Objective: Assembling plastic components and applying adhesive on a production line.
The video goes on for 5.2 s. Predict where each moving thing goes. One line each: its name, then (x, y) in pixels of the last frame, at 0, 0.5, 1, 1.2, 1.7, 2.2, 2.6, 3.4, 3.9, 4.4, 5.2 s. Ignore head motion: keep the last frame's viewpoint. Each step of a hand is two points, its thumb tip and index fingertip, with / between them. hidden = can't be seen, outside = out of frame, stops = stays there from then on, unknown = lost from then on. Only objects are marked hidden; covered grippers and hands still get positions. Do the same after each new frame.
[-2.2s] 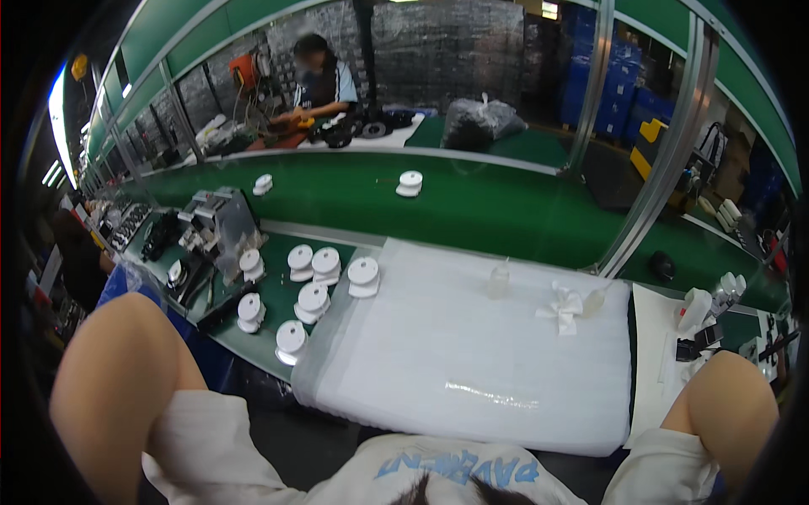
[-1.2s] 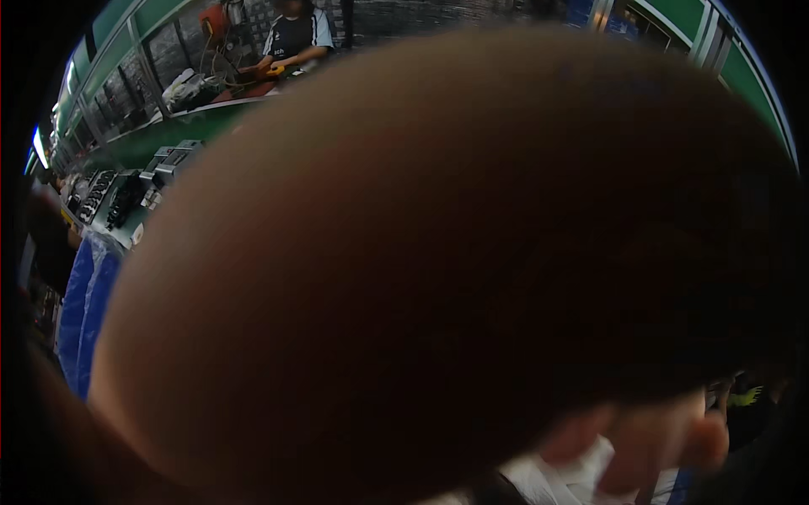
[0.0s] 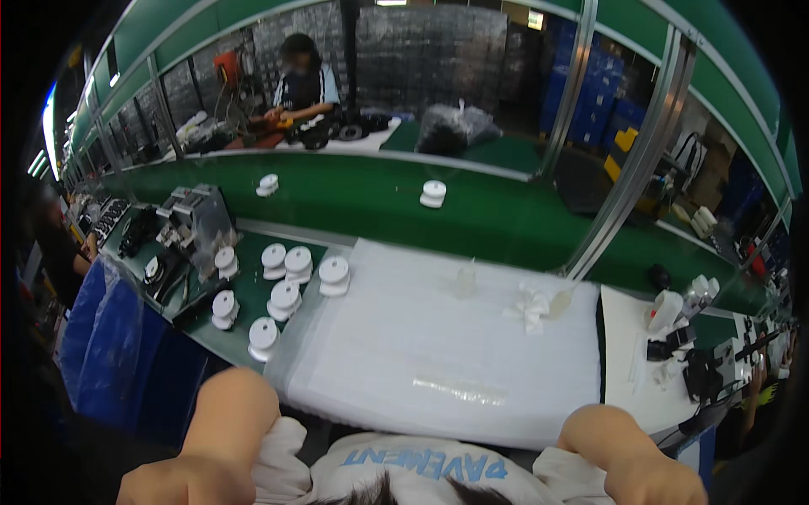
white plastic spool assembly with wire: (432, 193) (432, 193) (432, 193) (432, 193) (432, 193) (432, 193) (432, 193) (432, 193) (451, 199) (363, 190) (263, 191)
white plastic spool assembly with wire: (267, 186) (267, 186) (267, 186) (267, 186) (267, 186) (267, 186) (267, 186) (267, 186) (267, 186) (267, 186) (245, 172)

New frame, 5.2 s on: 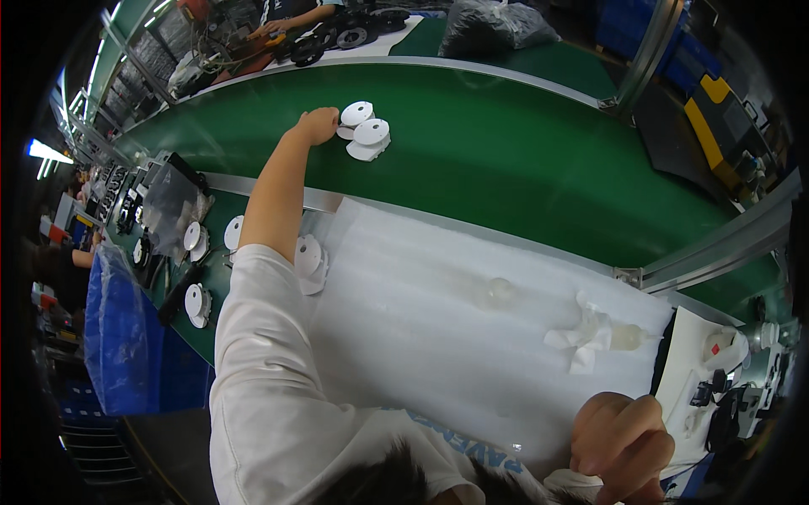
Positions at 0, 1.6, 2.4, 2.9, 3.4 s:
white plastic spool assembly with wire: (369, 139) (226, 252) (186, 292) stops
white plastic spool assembly with wire: (355, 117) (228, 237) (164, 302) stops
left hand: (333, 126)/(331, 125) (229, 191)/(230, 184) unknown

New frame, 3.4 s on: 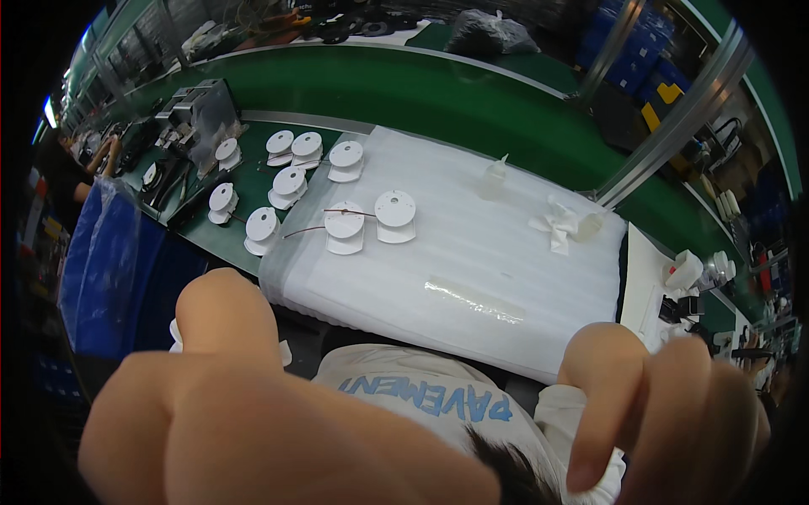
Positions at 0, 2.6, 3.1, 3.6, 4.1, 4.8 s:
white plastic spool assembly with wire: (394, 216) (394, 216) (300, 186) (201, 109) (200, 134) (232, 213)
translucent glue squeeze bottle: (492, 181) (492, 181) (492, 181) (323, 108) (287, 123) (231, 235)
right hand: (744, 381)/(695, 393) (655, 265)/(666, 224) (364, 151)/(357, 122) (300, 128)/(288, 116) (233, 101)/(258, 62) (122, 153)/(148, 104)

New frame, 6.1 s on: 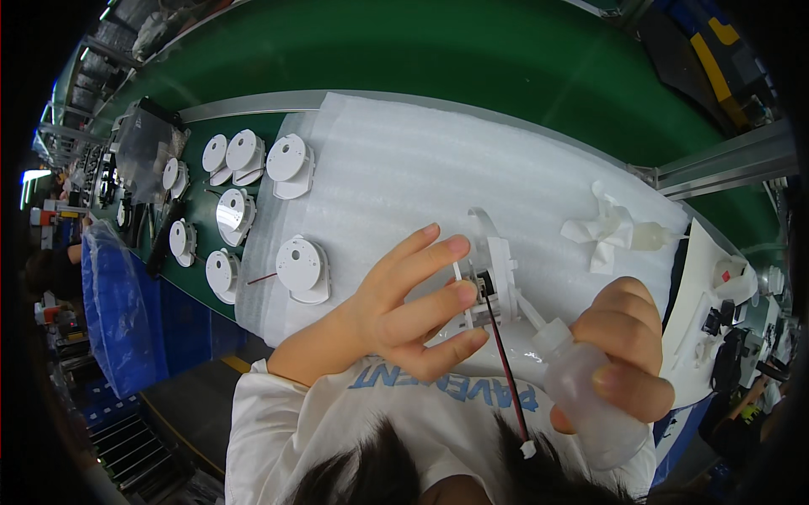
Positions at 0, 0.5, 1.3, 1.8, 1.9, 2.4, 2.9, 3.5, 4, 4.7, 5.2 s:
white plastic spool assembly with wire: (488, 278) (478, 268) (463, 275) (450, 274) (453, 280) (448, 280) (437, 265) (411, 250) (403, 259) (377, 252) (359, 234)
translucent glue squeeze bottle: (589, 398) (668, 318) (647, 354) (626, 385) (623, 388) (612, 396) (588, 407) (552, 423) (547, 409) (544, 411) (540, 411)
left hand: (472, 320)/(480, 337) (443, 290)/(478, 331) (416, 283)/(455, 332) (412, 292)/(444, 340) (414, 298)/(443, 347) (421, 311)/(434, 346) (422, 313)/(422, 328) (420, 297)/(384, 246) (419, 320)/(379, 226) (387, 311)/(365, 218) (340, 271)/(356, 213)
right hand: (531, 415)/(606, 376) (687, 404)/(682, 221) (567, 469)/(629, 258) (531, 473)/(615, 304) (524, 465)/(605, 306) (508, 449)/(592, 326) (487, 408)/(539, 359) (464, 413)/(498, 415) (444, 424)/(487, 396) (459, 372)/(473, 397) (445, 393)/(472, 394)

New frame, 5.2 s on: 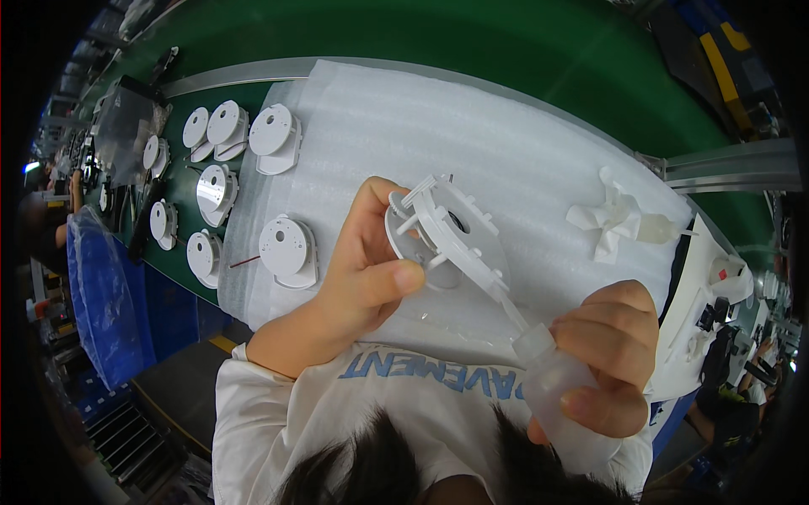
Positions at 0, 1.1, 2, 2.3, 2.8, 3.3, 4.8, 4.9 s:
white plastic spool assembly with wire: (442, 236) (530, 89) stops
white plastic spool assembly with wire: (288, 250) (288, 250) (357, 169) (415, 220) (427, 255) (419, 259) (378, 255) (379, 254)
translucent glue squeeze bottle: (561, 396) (651, 309) (672, 357) (567, 423) (507, 416) (482, 428) (430, 434) (431, 433)
left hand: (416, 277)/(415, 204) outside (351, 261)/(279, 131) (391, 263)/(391, 258) (400, 304)/(390, 280) (393, 302)/(380, 328) (368, 316)/(330, 214) (365, 314)/(342, 215)
right hand: (525, 396)/(570, 398) (662, 400)/(630, 251) (630, 451)/(687, 270) (485, 491)/(619, 405) (437, 461)/(534, 411) (425, 446)/(506, 418) (399, 430)/(429, 454) (402, 422)/(429, 451)

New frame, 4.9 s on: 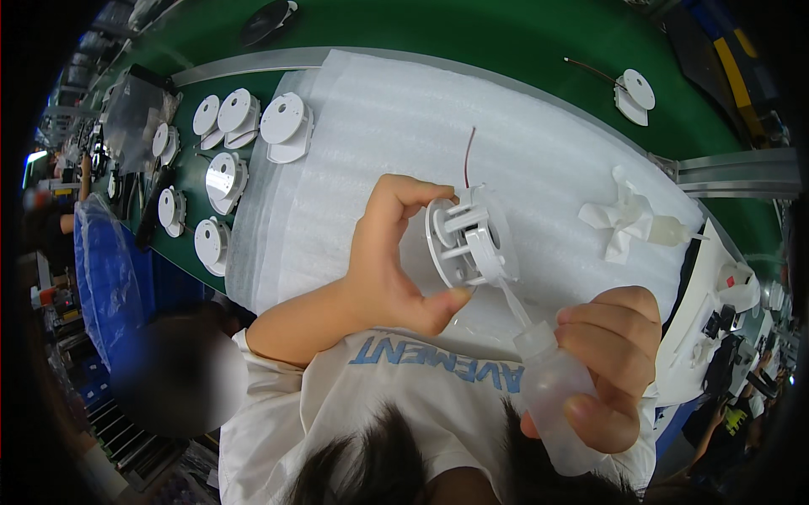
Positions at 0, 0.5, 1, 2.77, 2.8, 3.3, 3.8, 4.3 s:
white plastic spool assembly with wire: (469, 240) (438, 233) (363, 132) (295, 73) stops
white plastic spool assembly with wire: (286, 125) (286, 125) (286, 125) (306, 272) (310, 274) (305, 305) (298, 294) (284, 286)
translucent glue squeeze bottle: (559, 400) (541, 406) (558, 400) (263, 496) (259, 492) (225, 468) (216, 462) (206, 450)
left hand: (466, 298)/(443, 198) (422, 266)/(428, 203) (395, 163)/(358, 112) (258, 299)/(227, 340) (263, 304)/(237, 349) (249, 329)/(229, 368) (247, 342)/(221, 358) (234, 323)/(206, 311)
right hand: (519, 398)/(570, 413) (498, 411)/(552, 412) (495, 430)/(588, 392) (260, 484)/(254, 498) (257, 481)/(248, 493) (221, 455)/(212, 457) (212, 446)/(210, 450) (207, 439)/(198, 443)

